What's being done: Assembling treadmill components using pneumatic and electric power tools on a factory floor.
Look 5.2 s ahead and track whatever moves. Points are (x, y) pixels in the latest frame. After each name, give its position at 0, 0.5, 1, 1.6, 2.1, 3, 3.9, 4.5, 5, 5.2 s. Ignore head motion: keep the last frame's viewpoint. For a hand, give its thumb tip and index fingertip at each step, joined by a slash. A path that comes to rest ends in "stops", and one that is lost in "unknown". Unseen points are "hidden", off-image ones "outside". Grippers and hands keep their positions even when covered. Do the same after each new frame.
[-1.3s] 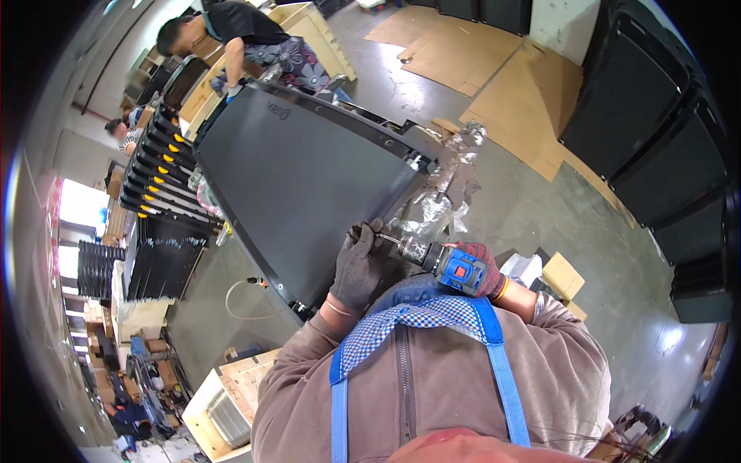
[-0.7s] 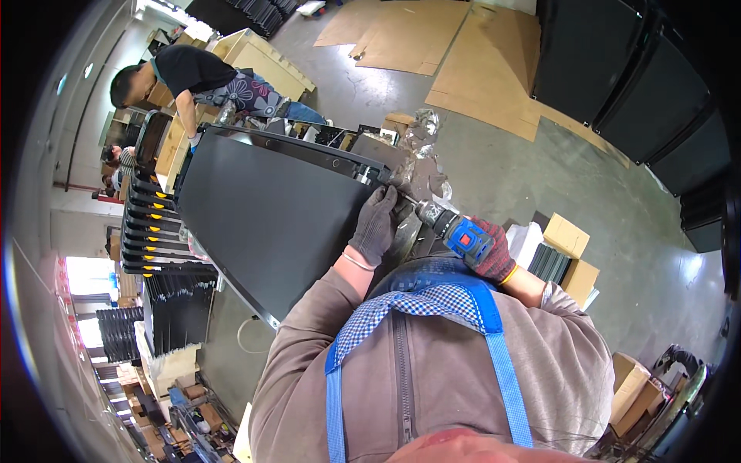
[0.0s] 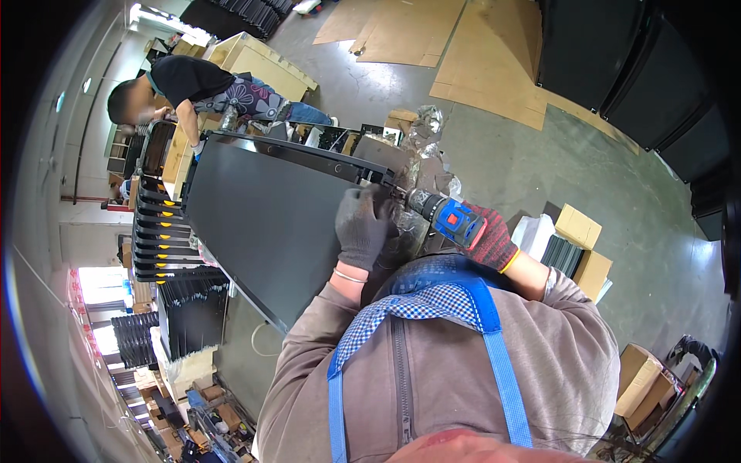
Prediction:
blue cordless drill: (449, 216) (453, 204) (451, 204) (459, 204) (456, 203) (433, 330) (419, 383) (392, 375) (383, 379) (393, 371)
left hand: (389, 206)/(376, 185) (372, 208)/(361, 178) (372, 207)/(362, 178) (373, 206)/(362, 177) (375, 202)/(361, 175) (368, 346)/(370, 337) (343, 364)/(356, 356) (349, 363)/(352, 355) (321, 325)/(335, 322) (318, 324)/(334, 321)
right hand: (453, 239)/(449, 210) (457, 226)/(447, 212) (456, 233)/(449, 206) (458, 232)/(449, 208) (456, 230)/(447, 204) (442, 346)/(425, 326) (415, 397)/(408, 371) (391, 383)/(385, 363) (385, 391)/(378, 368) (393, 382)/(387, 360)

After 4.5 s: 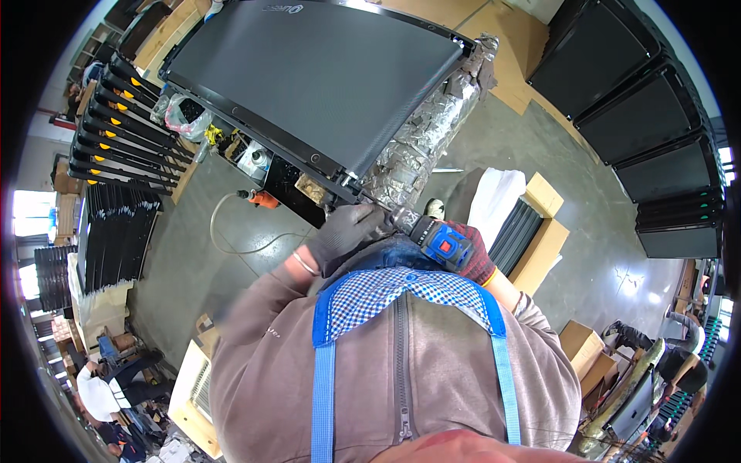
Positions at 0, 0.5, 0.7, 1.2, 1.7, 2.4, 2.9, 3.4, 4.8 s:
blue cordless drill: (438, 241) (433, 239) (434, 239) (432, 242) (426, 239) (425, 239) (435, 228) (510, 104) (501, 103)
left hand: (384, 221)/(382, 217) (351, 171)/(383, 161) (346, 170)/(371, 167) (330, 178)/(377, 168) (380, 167)/(390, 143) (387, 158)/(392, 146) (389, 158)/(400, 141) (388, 162)/(382, 122) (375, 160)/(365, 133)
right hand: (434, 252)/(429, 225) (433, 258)/(430, 223) (431, 256)/(429, 223) (420, 249)/(417, 225) (417, 247)/(413, 222) (415, 246)/(413, 225) (441, 219)/(432, 196) (499, 122)/(497, 108) (498, 118)/(493, 103)

